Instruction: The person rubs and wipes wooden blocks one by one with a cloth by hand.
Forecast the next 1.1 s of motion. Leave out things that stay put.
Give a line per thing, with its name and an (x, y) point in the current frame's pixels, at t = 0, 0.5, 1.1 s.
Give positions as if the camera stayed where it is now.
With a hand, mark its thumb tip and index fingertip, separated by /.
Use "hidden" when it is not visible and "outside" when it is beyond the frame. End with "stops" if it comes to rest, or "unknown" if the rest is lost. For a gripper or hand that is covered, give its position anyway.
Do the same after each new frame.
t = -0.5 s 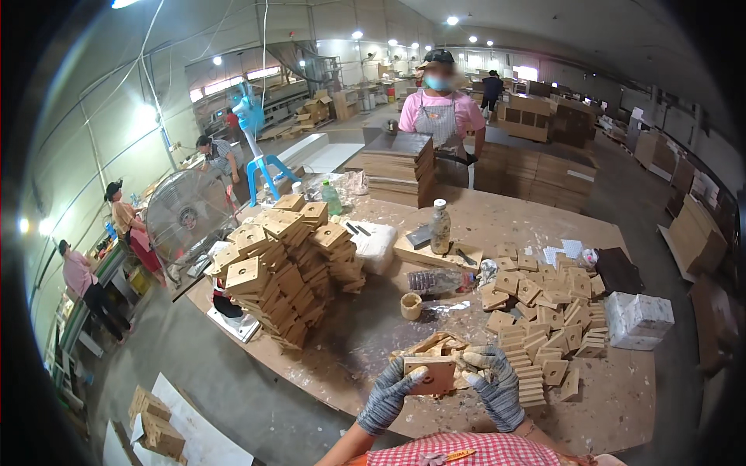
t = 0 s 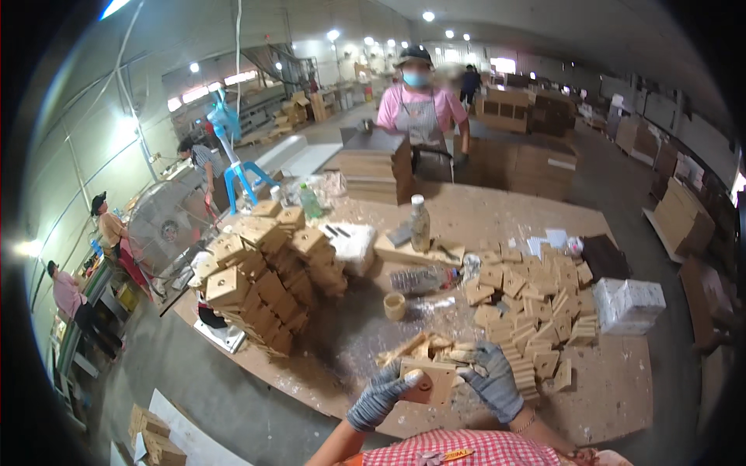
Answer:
wooden block with hole: (427, 383) (412, 368) (419, 340)
stained beige wiping cloth: (462, 353) (466, 351) (473, 316)
left hand: (420, 375)/(423, 365) (396, 359)/(404, 355) (397, 344)/(406, 341)
right hand: (459, 375)/(462, 356) (480, 361)/(475, 353) (490, 327)/(482, 320)

